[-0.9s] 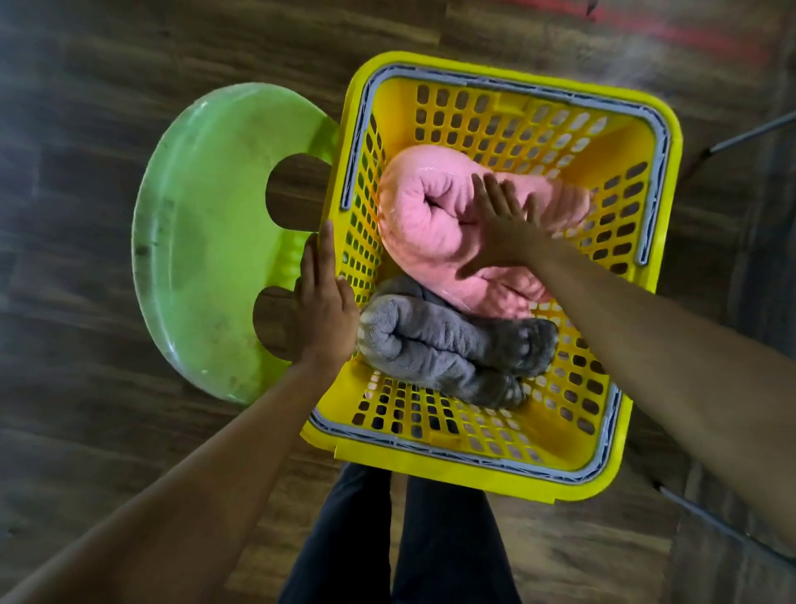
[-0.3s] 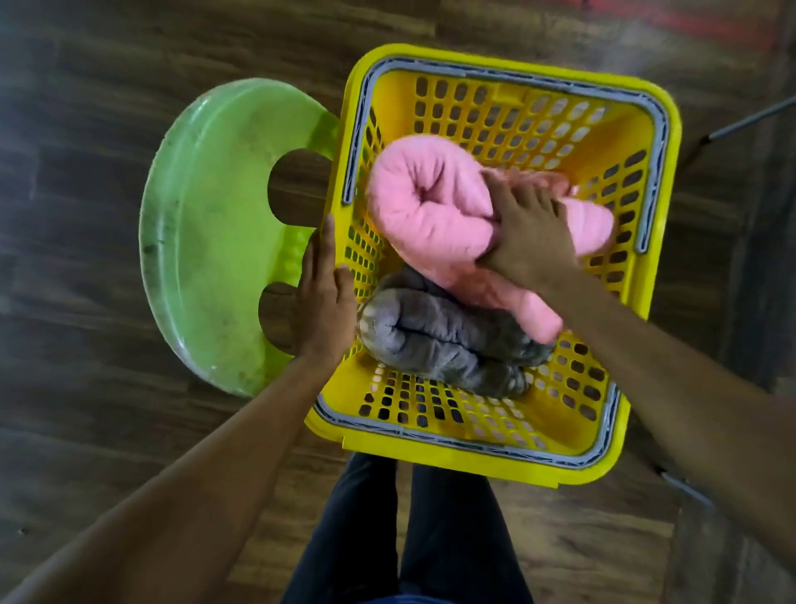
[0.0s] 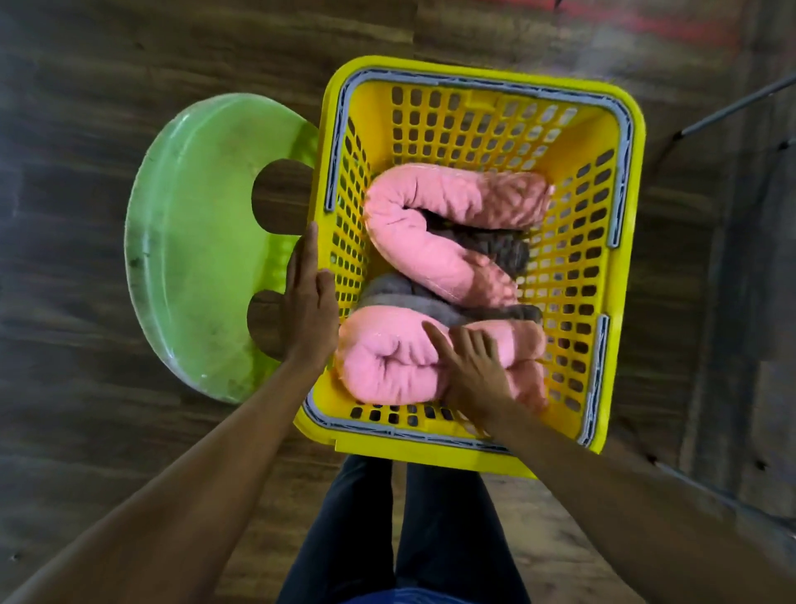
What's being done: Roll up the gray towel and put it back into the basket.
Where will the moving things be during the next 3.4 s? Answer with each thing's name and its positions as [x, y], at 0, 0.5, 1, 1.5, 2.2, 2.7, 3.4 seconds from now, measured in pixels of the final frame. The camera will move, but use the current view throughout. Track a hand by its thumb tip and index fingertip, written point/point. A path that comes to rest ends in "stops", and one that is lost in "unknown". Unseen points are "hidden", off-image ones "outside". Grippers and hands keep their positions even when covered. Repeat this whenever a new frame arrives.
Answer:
rolled pink towel: [435, 359] [438, 347] [438, 347] [438, 347] [437, 344] [437, 349] [452, 269]
rolled pink towel: [448, 227] [448, 223] [456, 198] [450, 202] [467, 221] stops
right hand: [446, 379]/[435, 321] [449, 286]/[459, 259] [477, 232]/[486, 175] [457, 235]/[465, 188] [438, 402]/[436, 311] [437, 386]/[436, 315] [451, 296]/[459, 227]

